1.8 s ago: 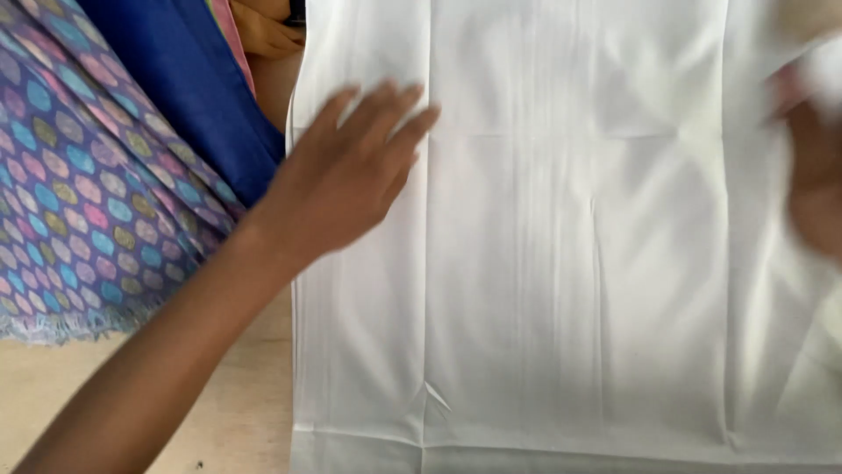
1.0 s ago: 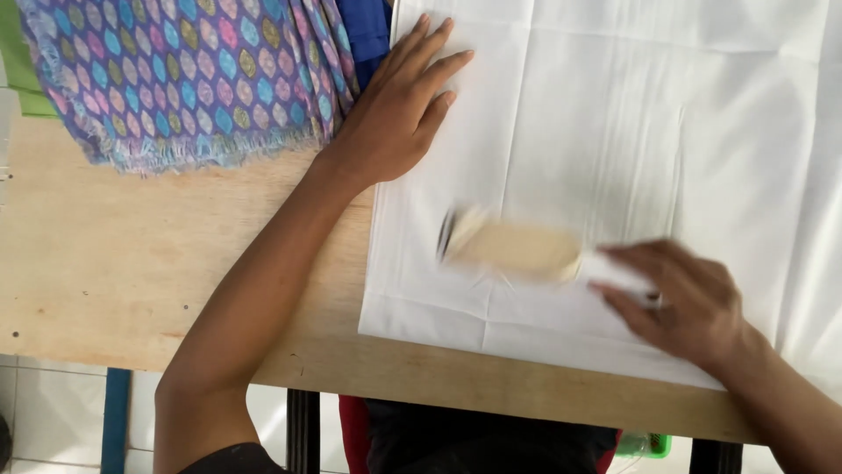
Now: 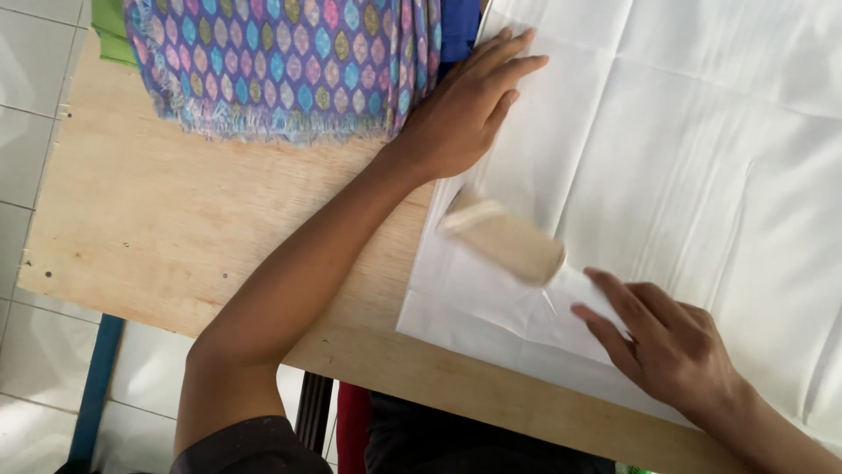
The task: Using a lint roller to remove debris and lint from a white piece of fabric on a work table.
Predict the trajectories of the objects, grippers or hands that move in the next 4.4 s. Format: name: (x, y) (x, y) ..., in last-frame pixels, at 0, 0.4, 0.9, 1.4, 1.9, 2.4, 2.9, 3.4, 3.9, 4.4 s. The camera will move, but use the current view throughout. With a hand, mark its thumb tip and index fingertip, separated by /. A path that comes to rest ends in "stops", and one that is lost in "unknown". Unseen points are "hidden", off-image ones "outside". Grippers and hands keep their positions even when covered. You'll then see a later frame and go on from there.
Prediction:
lint roller with white handle: (529, 258) (527, 280) (541, 255) (540, 247) (674, 268) (769, 389) (787, 353) (774, 410) outside outside
left hand: (509, 93)/(545, 58) (506, 94)/(537, 63) (514, 95)/(544, 66) (524, 90)/(554, 63) (532, 90)/(576, 57) (530, 91)/(580, 62) (531, 91)/(579, 64) (653, 356)/(599, 342) (636, 356)/(596, 349) (632, 350)/(592, 345)
right hand: (577, 310)/(593, 274) (574, 324)/(592, 286) (588, 306)/(601, 275) (593, 308)/(614, 270) (761, 284)/(770, 256) outside outside outside/(809, 472) outside outside

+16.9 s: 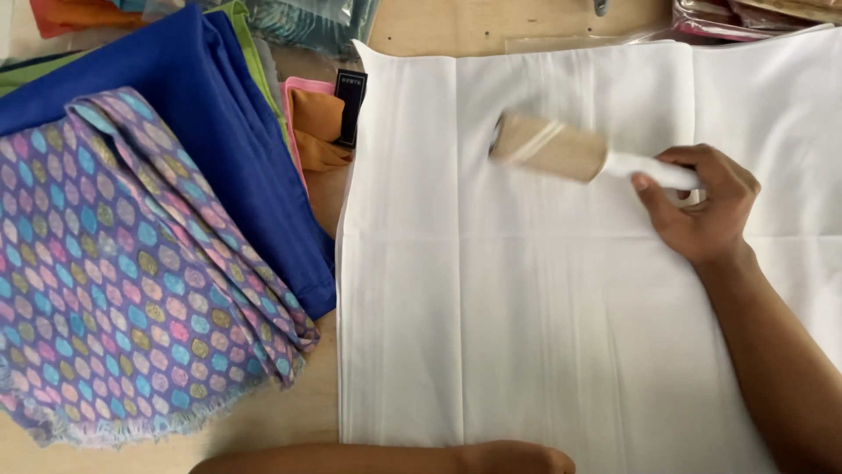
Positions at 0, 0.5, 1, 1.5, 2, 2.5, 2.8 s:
lint roller with white handle: (581, 155) (574, 137) (547, 107) (492, 67) (593, 393) (649, 171) (658, 421)
right hand: (639, 172)/(662, 163) (632, 165)/(646, 143) (605, 135)/(629, 115) (546, 103)/(570, 110) (662, 424)/(685, 402) (717, 216)/(729, 223) (776, 368)/(740, 391)

